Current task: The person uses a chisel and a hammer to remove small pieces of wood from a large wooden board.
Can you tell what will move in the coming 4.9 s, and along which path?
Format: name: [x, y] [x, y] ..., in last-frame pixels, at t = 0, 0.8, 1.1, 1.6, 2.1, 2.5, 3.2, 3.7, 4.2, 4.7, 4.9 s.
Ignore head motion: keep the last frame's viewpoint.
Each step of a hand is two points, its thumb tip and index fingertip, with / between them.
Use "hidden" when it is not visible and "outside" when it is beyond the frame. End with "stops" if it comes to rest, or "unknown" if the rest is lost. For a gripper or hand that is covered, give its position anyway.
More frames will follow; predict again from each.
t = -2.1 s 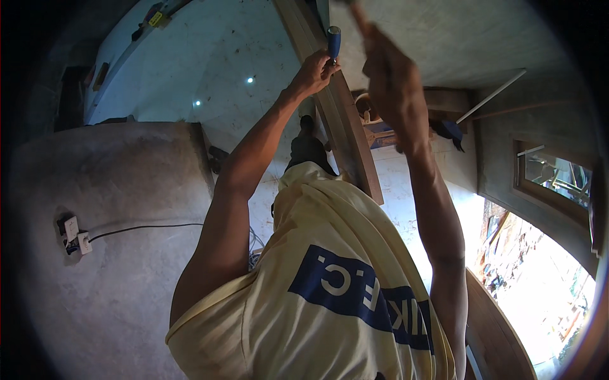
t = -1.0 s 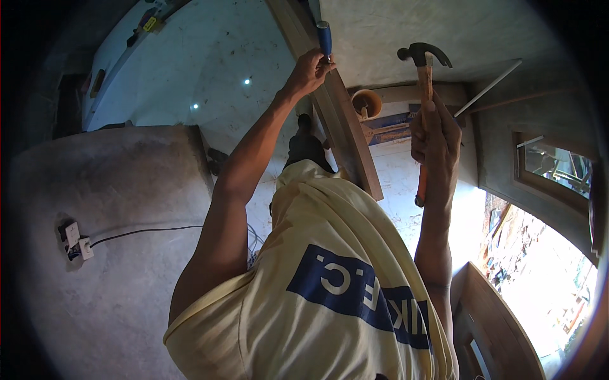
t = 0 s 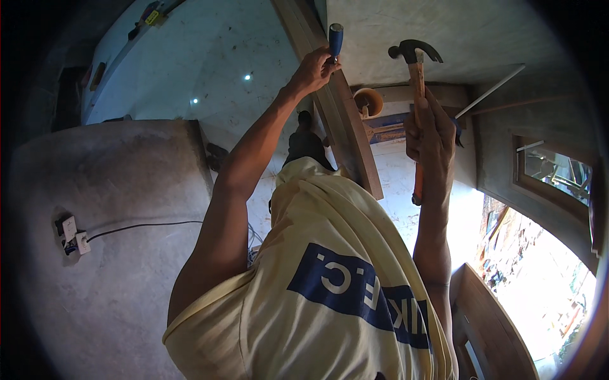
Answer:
claw hammer with orange wooden handle: [419, 93] [403, 55] [427, 82] [442, 104] [439, 105] [436, 104] [437, 44] [398, 66] [398, 50] [381, 61] [403, 67]
right hand: [424, 98]/[411, 85] [401, 52]/[388, 44] [430, 87]/[418, 72] [449, 106]/[430, 98] [447, 107]/[428, 101] [443, 106]/[424, 105] [430, 54]/[414, 27] [399, 67]/[389, 52] [399, 54]/[393, 36] [384, 62]/[380, 45] [403, 66]/[392, 56]

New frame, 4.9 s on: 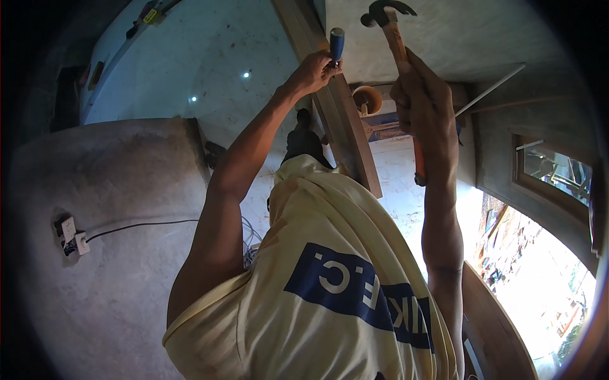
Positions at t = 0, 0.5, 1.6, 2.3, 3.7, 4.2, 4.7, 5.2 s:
blue-handled chisel: [336, 49] [331, 40] [340, 55] [343, 56] [339, 63] [338, 65] stops
claw hammer with orange wooden handle: [402, 65] [429, 94] [413, 94] [402, 68] [434, 108] [414, 101] [396, 70] [393, 83]
left hand: [340, 68]/[338, 64] [339, 62]/[337, 58] [339, 71]/[340, 69] [343, 72]/[340, 69] [343, 79]/[340, 75] [346, 81]/[341, 77] [334, 81]/[342, 78] [338, 80]/[341, 77]
right hand: [402, 65]/[391, 54] [432, 99]/[418, 91] [416, 94]/[403, 88] [403, 71]/[397, 52] [439, 112]/[423, 103] [415, 106]/[409, 89] [400, 76]/[394, 49] [396, 87]/[390, 67]

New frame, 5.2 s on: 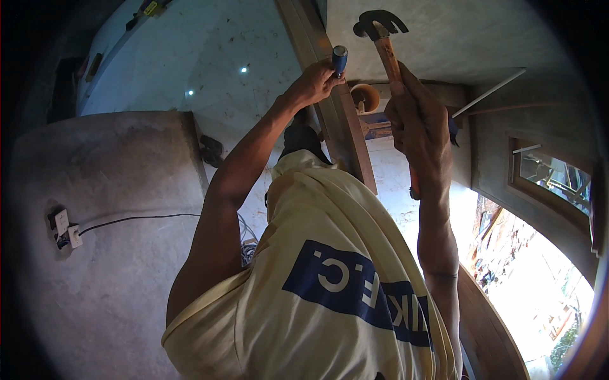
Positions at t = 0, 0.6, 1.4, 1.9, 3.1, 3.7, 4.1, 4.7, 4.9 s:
blue-handled chisel: [339, 65] [339, 62] [342, 61] [343, 61] [350, 56] [349, 59] [350, 64] [292, 54] [317, 69]
claw hammer with orange wooden handle: [395, 80] [395, 81] [393, 79] [390, 78] [399, 82] [388, 77] [390, 85] [396, 91] [432, 123]
left hand: [338, 76]/[341, 74] [345, 75]/[341, 73] [343, 73]/[340, 72] [340, 75]/[341, 72] [348, 74]/[344, 71] [347, 74]/[343, 72] [347, 77]/[344, 76] [326, 73]/[321, 72] [340, 65]/[338, 61]
right hand: [398, 83]/[392, 64] [398, 83]/[395, 61] [395, 82]/[391, 61] [395, 83]/[388, 65] [401, 83]/[397, 63] [391, 81]/[387, 61] [401, 92]/[397, 70] [404, 124]/[401, 102] [435, 139]/[428, 117]

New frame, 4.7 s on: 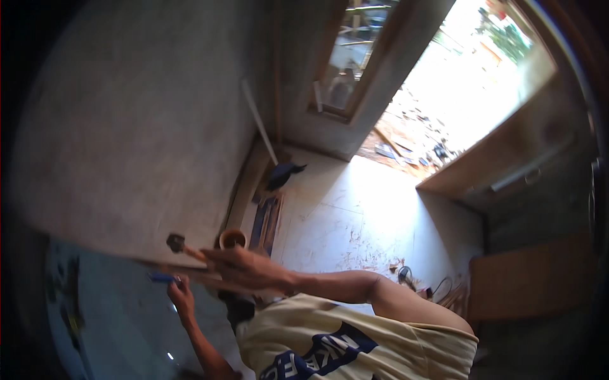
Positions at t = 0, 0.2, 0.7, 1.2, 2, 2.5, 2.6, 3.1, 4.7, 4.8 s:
blue-handled chisel: [167, 279] [184, 274] [158, 277] [159, 291] [157, 289] [150, 295] [162, 282] [179, 262] [189, 258] [189, 256]
claw hammer with orange wooden handle: [202, 256] [232, 241] [240, 245] [252, 249] [260, 248] [266, 252] [282, 250] [292, 240] [236, 255] [209, 263]
left hand: [192, 266]/[190, 268] [188, 257]/[185, 257] [179, 270]/[176, 272] [179, 284]/[176, 285] [179, 279]/[174, 279] [173, 284]/[171, 283] [181, 283]/[180, 283] [195, 262]/[190, 262] [198, 267]/[199, 263] [199, 265]/[199, 262]
right hand: [224, 265]/[214, 252] [241, 247]/[231, 237] [249, 256]/[237, 240] [259, 257]/[248, 250] [271, 253]/[261, 245] [273, 254]/[266, 254] [283, 250]/[279, 258] [285, 235]/[276, 231] [239, 257]/[228, 248] [211, 269]/[196, 252]

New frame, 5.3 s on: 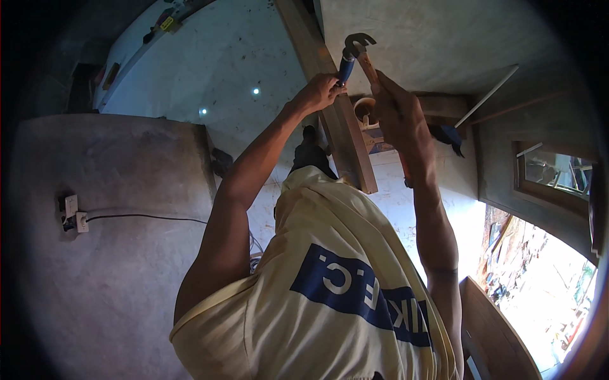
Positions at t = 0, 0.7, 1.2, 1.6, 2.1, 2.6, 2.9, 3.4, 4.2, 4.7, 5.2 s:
blue-handled chisel: [344, 72] [347, 70] [347, 63] [346, 65] [346, 66] [345, 70] [346, 70] [347, 71] [346, 71] [346, 71] [331, 43]
claw hammer with orange wooden handle: [375, 85] [383, 83] [391, 88] [398, 93] [396, 92] [393, 91] [393, 91] [394, 90] [392, 91] [381, 82] [430, 100]
left hand: [341, 86]/[342, 83] [344, 86]/[343, 83] [346, 80]/[346, 77] [346, 83]/[344, 79] [346, 83]/[344, 79] [345, 84]/[344, 81] [345, 85]/[343, 81] [346, 86]/[341, 83] [344, 85]/[344, 83] [344, 86]/[342, 83] [345, 65]/[340, 64]

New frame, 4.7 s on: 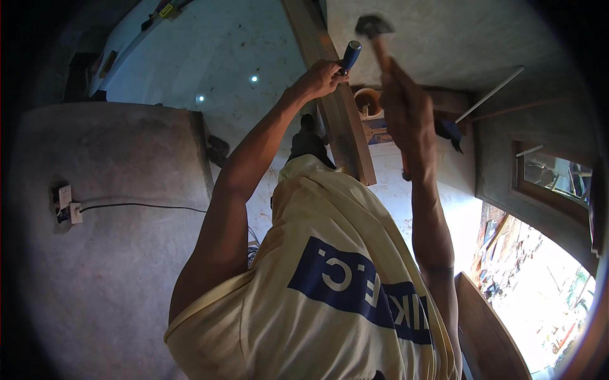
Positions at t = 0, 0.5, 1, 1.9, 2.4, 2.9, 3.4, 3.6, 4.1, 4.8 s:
blue-handled chisel: [349, 60] [336, 31] [389, 125] [357, 118] [363, 123] stops
claw hammer with orange wooden handle: [387, 72] [437, 94] [426, 145] [377, 140] [381, 159] [353, 169] [350, 197] [342, 166] [342, 180] [349, 184]
left hand: [346, 75]/[344, 72] [349, 54]/[344, 52] [369, 120]/[382, 109] [357, 125]/[356, 116] [371, 125]/[360, 115] [376, 123]/[362, 113] [377, 122]/[362, 114] [376, 122]/[363, 114] [377, 120]/[364, 113] [376, 117]/[363, 114]
right hand: [391, 71]/[389, 56] [437, 93]/[421, 85] [402, 122]/[408, 126] [368, 112]/[371, 118] [386, 142]/[382, 138] [367, 171]/[352, 156] [366, 201]/[350, 186] [361, 178]/[344, 168] [360, 179]/[344, 171] [372, 190]/[351, 180]

